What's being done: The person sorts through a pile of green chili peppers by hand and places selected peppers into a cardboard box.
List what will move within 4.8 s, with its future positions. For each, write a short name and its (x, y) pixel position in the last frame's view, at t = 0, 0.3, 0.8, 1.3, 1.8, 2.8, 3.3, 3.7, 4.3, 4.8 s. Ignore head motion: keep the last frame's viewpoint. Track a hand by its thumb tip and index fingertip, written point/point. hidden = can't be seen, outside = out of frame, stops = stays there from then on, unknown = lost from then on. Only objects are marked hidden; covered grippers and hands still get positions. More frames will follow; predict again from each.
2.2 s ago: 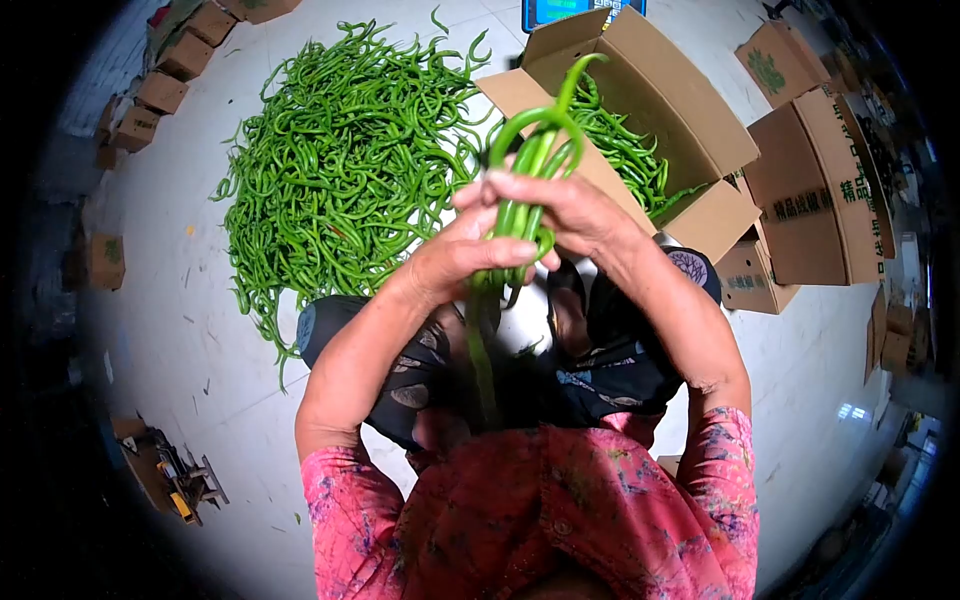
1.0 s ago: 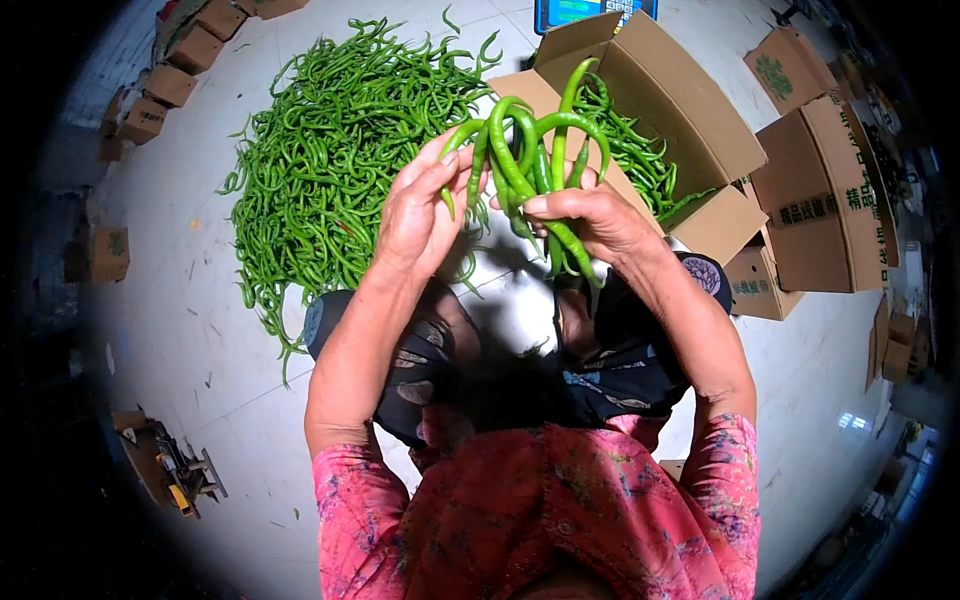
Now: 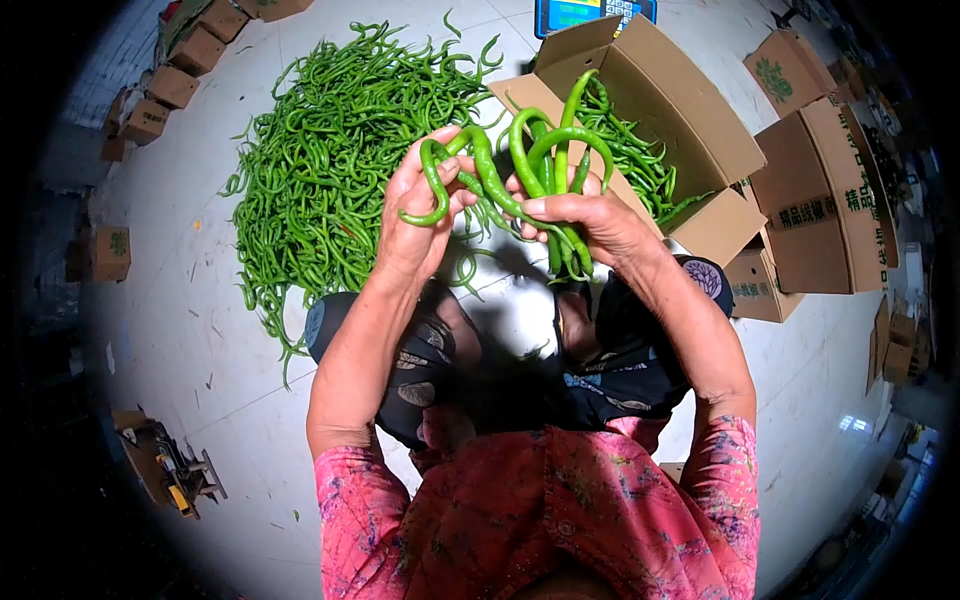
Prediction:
bunch of green chili peppers: (558, 177) (586, 168) (717, 147) (697, 140) (688, 144) (698, 151) (728, 151) (724, 148) (746, 168) (734, 161)
curly green chili pepper: (438, 162) (436, 155) (502, 108) hidden hidden hidden hidden hidden hidden hidden
hooked green chili pepper: (528, 177) (562, 162) (704, 148) (665, 137) (574, 97) hidden hidden hidden hidden hidden
curved green chili pepper: hidden hidden hidden (726, 99) (706, 95) (700, 94) (582, 66) hidden hidden hidden
dark green chili pepper: hidden hidden hidden hidden hidden (683, 158) (718, 143) (721, 130) (618, 79) hidden
slender light green chili pepper: hidden hidden hidden hidden hidden hidden (744, 138) (742, 134) (762, 147) (747, 133)
left hand: (453, 159)/(457, 133) (445, 151)/(451, 138) (511, 88)/(514, 80) (633, 105)/(628, 105) (574, 69)/(577, 68) (691, 113)/(686, 109) (587, 43)/(586, 46) (675, 102)/(664, 89) (628, 74)/(628, 74) (705, 167)/(696, 151)
right hand: (535, 207)/(516, 182) (551, 177)/(545, 164) (715, 118)/(694, 103) (679, 122)/(676, 106) (676, 124)/(655, 113) (690, 134)/(671, 118) (741, 128)/(706, 94) (736, 122)/(709, 94) (772, 130)/(743, 106) (747, 119)/(714, 94)

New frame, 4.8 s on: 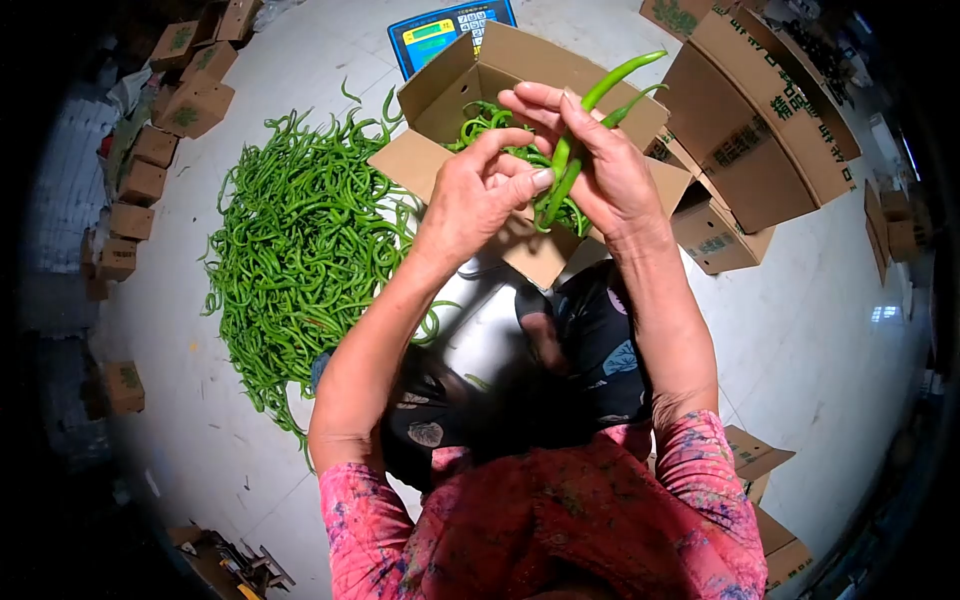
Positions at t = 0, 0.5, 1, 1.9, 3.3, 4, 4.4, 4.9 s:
bunch of green chili peppers: (578, 150) (576, 161) (606, 156) (472, 84) hidden hidden hidden hidden
slender light green chili pepper: (581, 111) (527, 119) (514, 118) hidden hidden hidden hidden hidden
left hand: (544, 175)/(540, 156) (508, 164)/(522, 155) (462, 145)/(465, 127) (456, 117)/(450, 107) (363, 343)/(361, 338) (348, 251)/(323, 242) (345, 205)/(321, 224) (357, 207)/(314, 217)
right hand: (571, 97)/(528, 88) (561, 101)/(521, 94) (634, 87)/(592, 81) (480, 295)/(477, 273) (432, 310)/(405, 281) (444, 301)/(412, 266) (448, 299)/(422, 264) (437, 279)/(414, 250)

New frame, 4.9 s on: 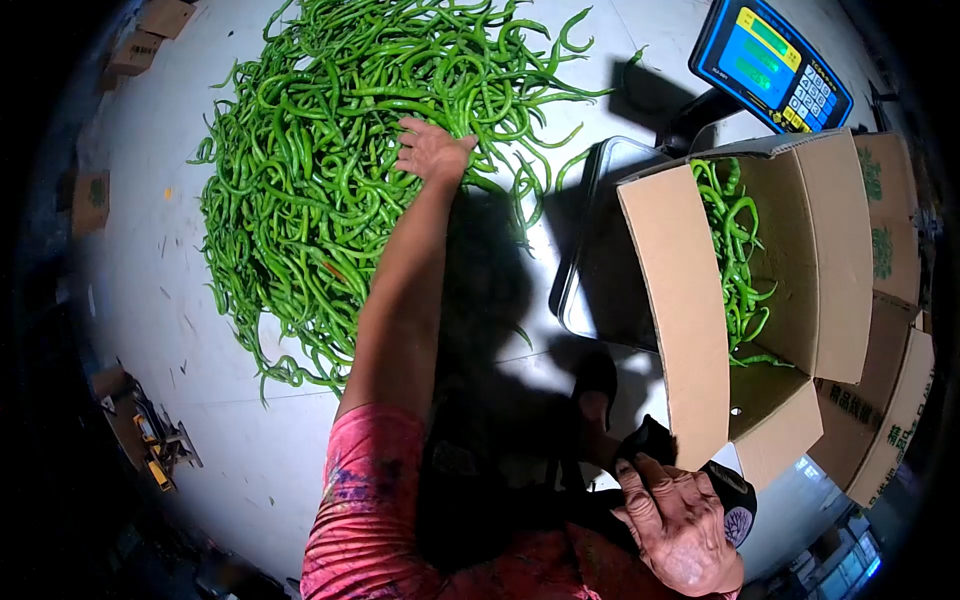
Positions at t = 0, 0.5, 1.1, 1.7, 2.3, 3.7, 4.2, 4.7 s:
bunch of long green chili peppers: hidden (446, 130) (446, 144) (369, 197) (241, 287) (479, 597) outside outside
long wavy green chili pepper: hidden hidden hidden hidden hidden (620, 592) (736, 540) (844, 401)
left hand: (471, 142)/(398, 122) (462, 141)/(400, 112) (470, 157)/(411, 125) (381, 245)/(321, 176) (250, 321)/(237, 258) outside/(536, 575) outside outside
right hand: (629, 512)/(628, 464) (611, 508)/(612, 451) (608, 512)/(606, 459) (600, 569)/(614, 507) (632, 533)/(629, 512) (655, 593)/(640, 569) (781, 548)/(795, 500) (821, 420)/(809, 404)

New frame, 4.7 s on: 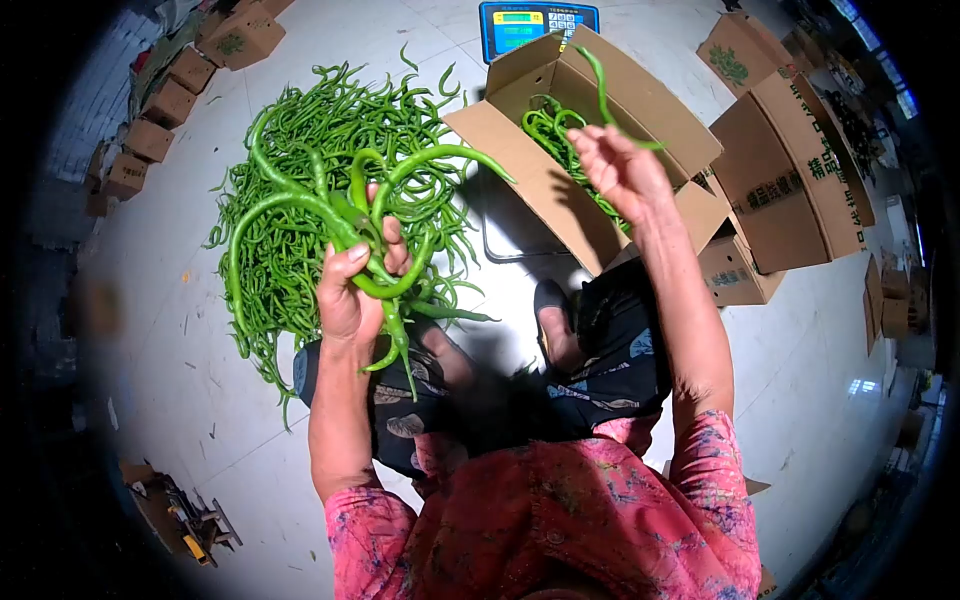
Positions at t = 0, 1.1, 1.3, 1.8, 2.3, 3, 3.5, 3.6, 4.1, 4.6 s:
bunch of long green chili peppers: (365, 232) (404, 239) (410, 240) (403, 230) (385, 234) (429, 224) (558, 164) (595, 156) (595, 150) (604, 145)
long arched green chili pepper: (420, 156) (469, 179) (479, 186) (528, 140) (568, 119) hidden hidden hidden hidden hidden
small green chili pepper: hidden hidden hidden hidden hidden hidden (442, 307) (421, 296) (403, 187) hidden
left hand: (363, 251)/(375, 192) (408, 247)/(432, 196) (416, 246)/(441, 200) (396, 226)/(417, 205) (387, 230)/(406, 204) (454, 252)/(450, 203) (444, 212)/(452, 207) (387, 202)/(431, 201) (322, 132)/(355, 125) (582, 165)/(574, 154)
right hand: (607, 130)/(587, 128) (456, 232)/(435, 228) (460, 208)/(437, 212) (528, 141)/(514, 147) (572, 124)/(562, 127) (452, 229)/(443, 231) (550, 124)/(534, 127) (591, 111)/(577, 113) (598, 123)/(570, 122) (587, 126)/(576, 113)

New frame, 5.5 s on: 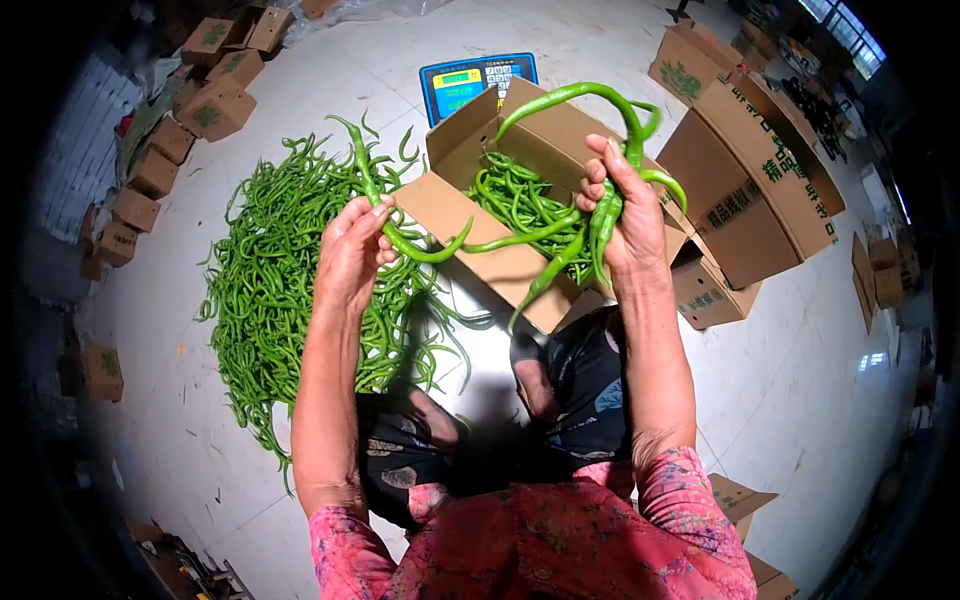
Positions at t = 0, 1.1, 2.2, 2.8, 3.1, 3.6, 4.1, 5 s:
bunch of long green chili peppers: (615, 183) (609, 190) (569, 209) (456, 236) (453, 267) (447, 277) (372, 284) (423, 266)
thin green chili pepper: (528, 237) (473, 263) hidden hidden hidden hidden hidden hidden
left hand: (381, 206)/(392, 203) (481, 272)/(489, 266) (466, 237)/(475, 229) (426, 224)/(443, 233) (361, 252)/(383, 243) (341, 269)/(354, 253) (367, 258)/(373, 251) (440, 287)/(428, 264)
right hand: (616, 149)/(593, 144) (612, 152)/(587, 143) (581, 161)/(520, 173) (439, 258)/(454, 228) (431, 260)/(428, 266) (429, 250)/(425, 247) (441, 237)/(430, 244) (411, 277)/(416, 252)

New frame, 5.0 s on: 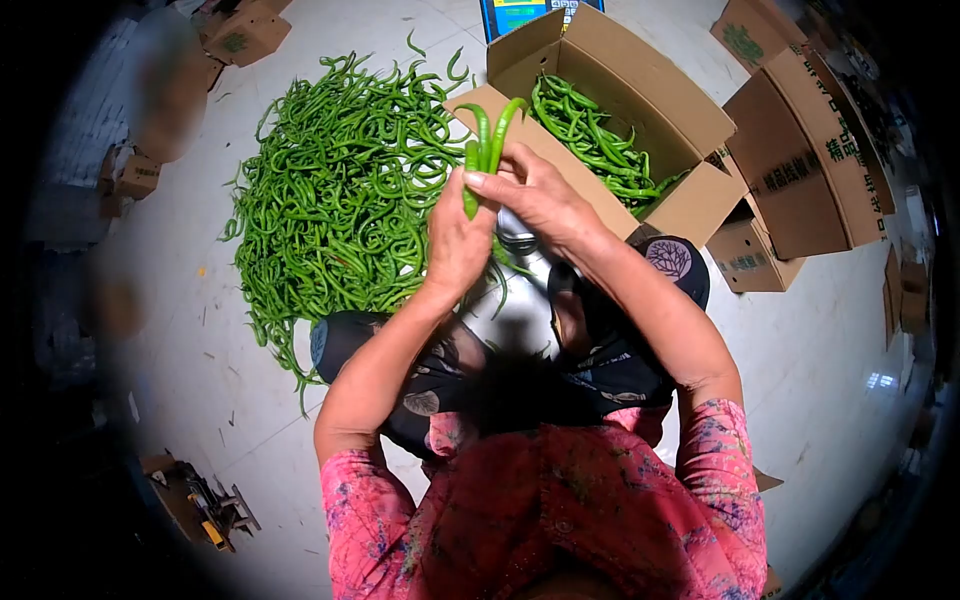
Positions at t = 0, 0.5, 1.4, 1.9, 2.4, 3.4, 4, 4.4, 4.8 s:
bunch of long green chili peppers: (483, 168) (528, 134) (529, 153) (599, 108) hidden hidden hidden hidden hidden
left hand: (499, 193)/(487, 168) (523, 222)/(526, 156) (532, 227)/(528, 196) (424, 190)/(423, 174) (418, 242)/(424, 229) (484, 243)/(490, 238) (436, 225)/(423, 193) (448, 229)/(431, 192) (440, 221)/(424, 202)
right hand: (472, 176)/(475, 154) (523, 134)/(504, 123) (516, 141)/(505, 123) (617, 97)/(633, 65) (546, 234)/(534, 203) (556, 237)/(524, 206) (553, 242)/(524, 210) stops

